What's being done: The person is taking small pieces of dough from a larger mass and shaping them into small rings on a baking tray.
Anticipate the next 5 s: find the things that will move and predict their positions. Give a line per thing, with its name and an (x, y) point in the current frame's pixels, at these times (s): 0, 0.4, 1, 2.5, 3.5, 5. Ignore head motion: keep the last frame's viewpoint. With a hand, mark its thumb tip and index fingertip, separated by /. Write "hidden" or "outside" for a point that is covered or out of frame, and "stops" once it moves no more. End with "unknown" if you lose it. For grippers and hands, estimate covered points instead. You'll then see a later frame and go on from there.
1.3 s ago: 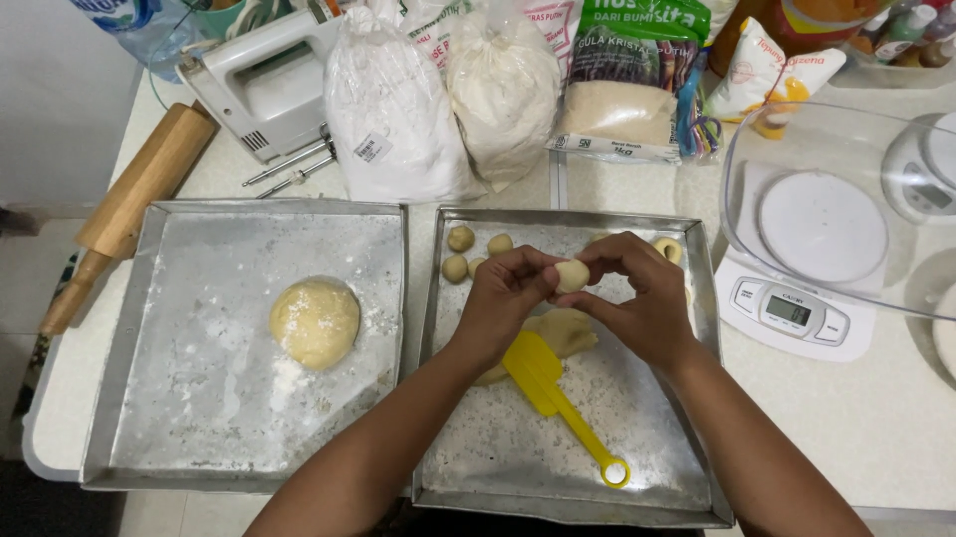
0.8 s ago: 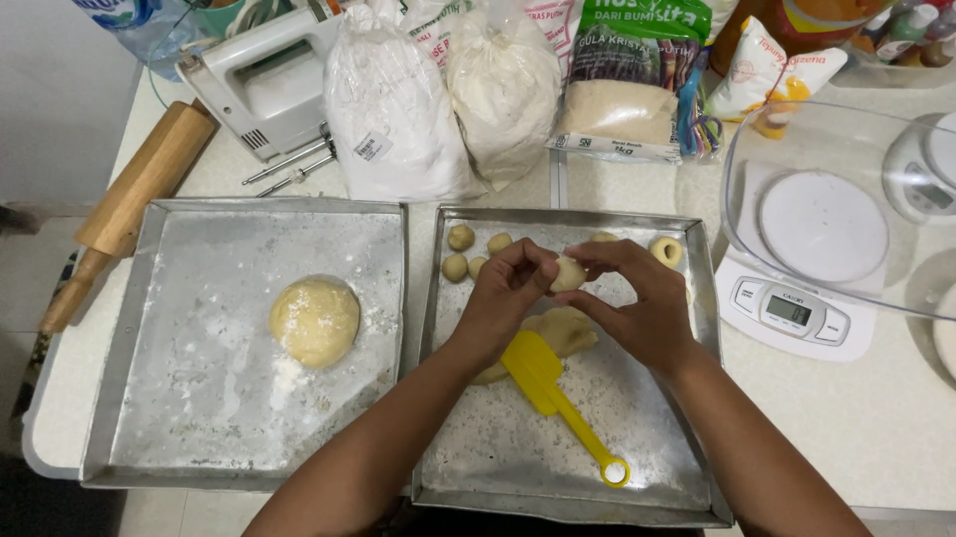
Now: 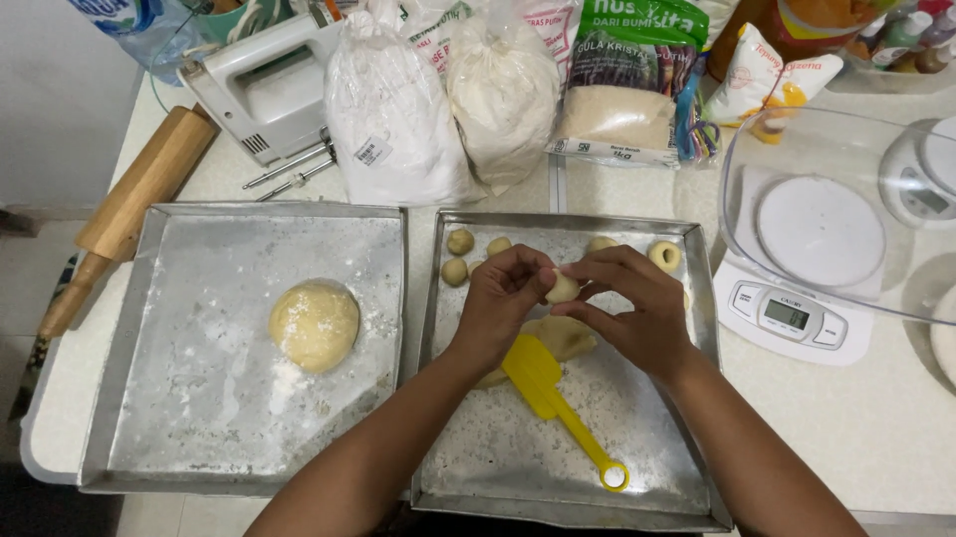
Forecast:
small dough ball: (562, 286) (577, 275) (575, 275) (566, 269) (572, 266) (563, 271)
left hand: (555, 267)/(558, 268) (566, 276)/(567, 264) (557, 265)/(569, 246) (557, 270)/(551, 249) (555, 268)/(558, 257) (552, 274)/(544, 263)
right hand: (558, 301)/(565, 264) (568, 289)/(577, 254) (563, 291)/(569, 251) (574, 282)/(573, 255) (574, 274)/(577, 248) (570, 286)/(580, 252)

